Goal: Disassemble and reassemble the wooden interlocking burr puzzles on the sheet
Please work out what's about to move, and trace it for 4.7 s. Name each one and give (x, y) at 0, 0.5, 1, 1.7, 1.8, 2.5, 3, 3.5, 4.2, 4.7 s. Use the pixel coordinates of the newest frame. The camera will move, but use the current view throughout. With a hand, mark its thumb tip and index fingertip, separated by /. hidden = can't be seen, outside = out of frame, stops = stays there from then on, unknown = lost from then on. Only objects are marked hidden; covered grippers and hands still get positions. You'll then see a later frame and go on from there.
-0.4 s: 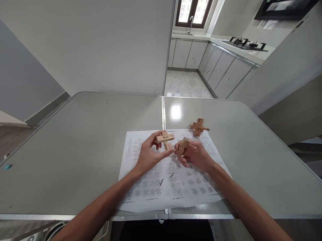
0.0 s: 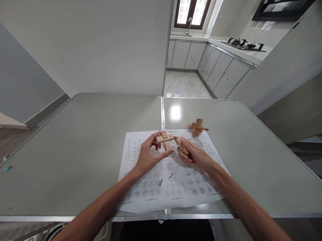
light wooden burr puzzle: (166, 140) (164, 140) (170, 145) (172, 149) (171, 149) (171, 146) (165, 140) (169, 144) (171, 149) (166, 141)
light wooden notched puzzle pieces: (183, 148) (182, 148) (180, 150) (179, 150) (179, 150) (177, 149) (175, 149) hidden hidden hidden
left hand: (174, 151)/(165, 133) (173, 150)/(165, 133) (178, 158)/(172, 138) (178, 162)/(174, 141) (178, 162)/(174, 142) (177, 158)/(170, 138) (171, 149)/(164, 135) (175, 154)/(168, 136) (179, 163)/(174, 142) (174, 151)/(167, 135)
right hand: (181, 139)/(172, 142) (185, 151)/(172, 143) (181, 147)/(168, 147) (178, 150)/(167, 148) (179, 151)/(167, 148) (176, 146)/(167, 145) (170, 153)/(172, 138) (179, 144)/(175, 137) (178, 143)/(180, 152) (179, 141)/(177, 144)

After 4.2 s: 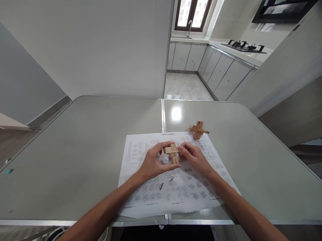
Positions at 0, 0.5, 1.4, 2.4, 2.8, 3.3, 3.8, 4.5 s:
light wooden burr puzzle: (172, 152) (167, 144) (166, 143) (173, 152) stops
left hand: (181, 167)/(175, 144) (175, 154)/(168, 138) (174, 152)/(165, 137) (179, 165)/(175, 145) stops
right hand: (179, 146)/(181, 155) (180, 145)/(178, 147) (173, 156)/(173, 143) (181, 154)/(171, 150) (182, 155)/(170, 151) (180, 156)/(169, 150) (178, 153)/(169, 150) (175, 155)/(168, 151)

